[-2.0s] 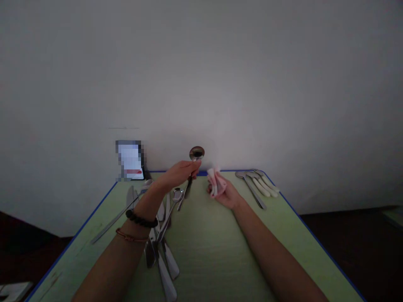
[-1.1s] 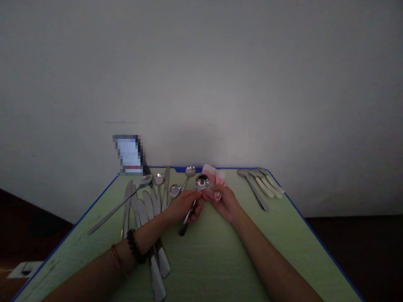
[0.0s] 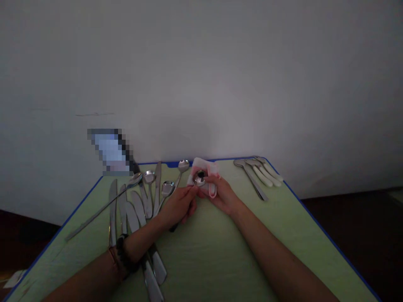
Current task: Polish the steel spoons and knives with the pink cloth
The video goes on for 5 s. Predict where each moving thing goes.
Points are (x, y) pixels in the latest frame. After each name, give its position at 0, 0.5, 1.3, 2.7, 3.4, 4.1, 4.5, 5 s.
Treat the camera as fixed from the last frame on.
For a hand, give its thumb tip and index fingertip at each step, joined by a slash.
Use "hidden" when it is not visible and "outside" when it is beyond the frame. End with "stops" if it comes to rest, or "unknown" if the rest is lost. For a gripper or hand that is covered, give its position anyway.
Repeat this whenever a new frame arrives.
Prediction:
round steel spoon: (190, 198) (201, 189) (199, 184) (201, 185) (200, 185) (201, 188) (204, 187) (205, 187)
pink and white cloth: (205, 176) (216, 169) (212, 171) (213, 168) (213, 168) (212, 171) (217, 169) (216, 172)
left hand: (199, 187)/(202, 199) (203, 193)/(207, 202) (200, 190)/(206, 197) (200, 192)/(202, 183) (199, 189)/(201, 181) (200, 195)/(204, 183) (201, 195)/(206, 185) (199, 197)/(203, 195)
right hand: (203, 181)/(200, 173) (212, 169)/(212, 168) (231, 162)/(212, 159) (214, 166)/(212, 163) (214, 167)/(210, 163) (209, 174)/(210, 170) (213, 167)/(212, 166) (213, 174)/(212, 167)

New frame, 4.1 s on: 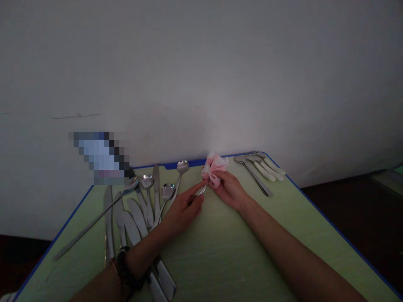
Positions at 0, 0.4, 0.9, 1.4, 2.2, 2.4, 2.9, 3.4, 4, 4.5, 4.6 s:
round steel spoon: (204, 188) (207, 186) (208, 186) (210, 191) (212, 196) (212, 196) (209, 194) (210, 196) (210, 197) (215, 191) (212, 187)
left hand: (204, 195)/(206, 182) (205, 196)/(208, 184) (203, 198)/(207, 195) (210, 206)/(215, 208) (217, 228)/(219, 224) (216, 226)/(219, 224) (210, 216)/(216, 217) (210, 220)/(216, 222) (210, 219)/(217, 220) (211, 214)/(217, 202) (209, 207)/(211, 189)
right hand: (212, 172)/(212, 168) (215, 164)/(214, 163) (216, 172)/(215, 165) (220, 166)/(217, 163) (215, 165)/(214, 164) (216, 165)/(215, 164) (212, 173)/(208, 166) (208, 173)/(206, 170) (208, 172)/(206, 170) (222, 160)/(222, 159) (222, 161)/(221, 159)

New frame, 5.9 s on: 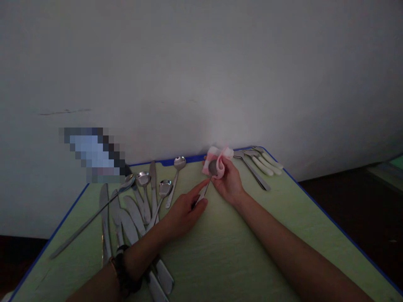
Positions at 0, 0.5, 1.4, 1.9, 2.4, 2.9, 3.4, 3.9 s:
pink and white cloth: (217, 162) (214, 164) (211, 165) stops
left hand: (205, 199)/(208, 180) (206, 203)/(208, 180) (207, 205)/(207, 180) (206, 202)/(202, 174) (207, 204)/(206, 177) stops
right hand: (220, 156)/(214, 154) (208, 162)/(206, 162) (206, 170)/(206, 163) (205, 166)/(203, 165) (206, 170)/(202, 166) (205, 168)/(202, 165) (206, 173)/(202, 165) (206, 166)/(203, 164)

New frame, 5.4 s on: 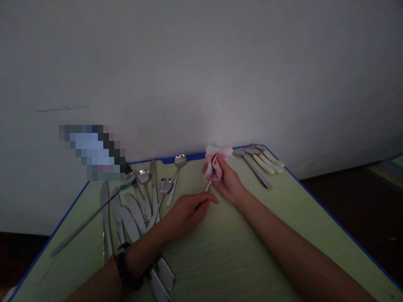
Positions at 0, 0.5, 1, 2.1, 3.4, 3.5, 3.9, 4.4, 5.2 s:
round steel spoon: (208, 185) (208, 187) (207, 188) (208, 189) (210, 190) (210, 190) (217, 186) (217, 190) (214, 186)
pink and white cloth: (217, 161) (215, 161) (211, 164) (211, 166) (213, 166) (213, 166) (221, 161) (217, 161) (213, 163)
left hand: (208, 202)/(218, 203) (208, 206)/(219, 207) (208, 207)/(218, 210) (212, 211)/(218, 213) (212, 210)/(218, 212) (212, 209)/(219, 212) (211, 209)/(218, 211) (214, 213)/(223, 209) (214, 212)/(219, 202)
right hand: (217, 154)/(211, 157) (209, 158)/(205, 159) (206, 164)/(202, 162) (210, 159)/(202, 162) (216, 154)/(206, 158) (214, 156)/(205, 159) (223, 152)/(216, 153) (214, 156)/(212, 156) (210, 158)/(208, 156)

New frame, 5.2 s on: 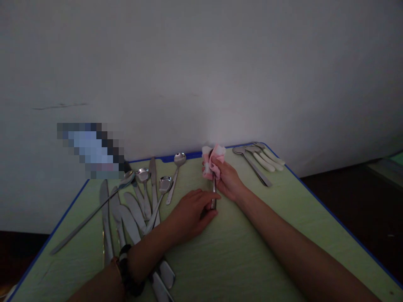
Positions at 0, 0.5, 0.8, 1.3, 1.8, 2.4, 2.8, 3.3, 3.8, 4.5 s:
round steel spoon: (214, 185) (213, 183) (212, 188) (214, 178) (214, 177) (212, 176) (211, 174) (209, 174) (204, 175) (211, 180)
left hand: (214, 211)/(220, 200) (205, 201)/(207, 199) (204, 209)/(203, 210) (209, 198)/(206, 207) (207, 195)/(205, 207) (207, 193)/(207, 206) (209, 195)/(201, 203) (212, 200)/(202, 206) (204, 191)/(204, 204) (207, 199)/(203, 206)
right hand: (210, 156)/(208, 154) (218, 154)/(216, 157) (213, 157)/(216, 166) (215, 155)/(213, 159) (221, 152)/(215, 152) (219, 151)/(210, 151) (214, 154)/(207, 156) (207, 159)/(202, 159) (206, 160)/(201, 164) (221, 152)/(214, 153)

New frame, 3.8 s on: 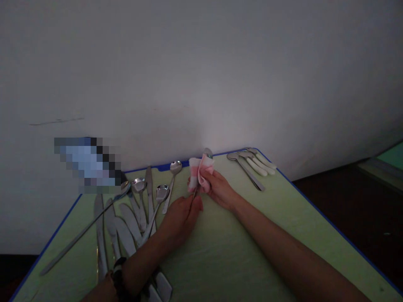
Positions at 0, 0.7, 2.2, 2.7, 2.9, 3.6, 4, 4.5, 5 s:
round steel spoon: (199, 183) (206, 187) (204, 185) (206, 176) (207, 178) (210, 186) (209, 183) (211, 183) (212, 187)
pink and white cloth: (201, 172) (211, 168) (211, 168) (207, 169) (209, 169) (214, 168) (211, 168) (212, 174) (212, 171)
left hand: (199, 198)/(200, 212) (203, 206)/(199, 213) (202, 198)/(206, 185) (199, 194)/(195, 188) (200, 194)/(200, 200) (206, 210)/(198, 223) (206, 202)/(206, 210) (209, 212)/(211, 217) (211, 217)/(204, 223)
right hand: (200, 168)/(195, 172) (215, 159)/(208, 160) (215, 160)/(206, 161) (209, 162)/(199, 162) (210, 161)/(202, 160) (214, 160)/(211, 157) (212, 159)/(206, 158) (210, 161)/(203, 172) (216, 158)/(204, 160)

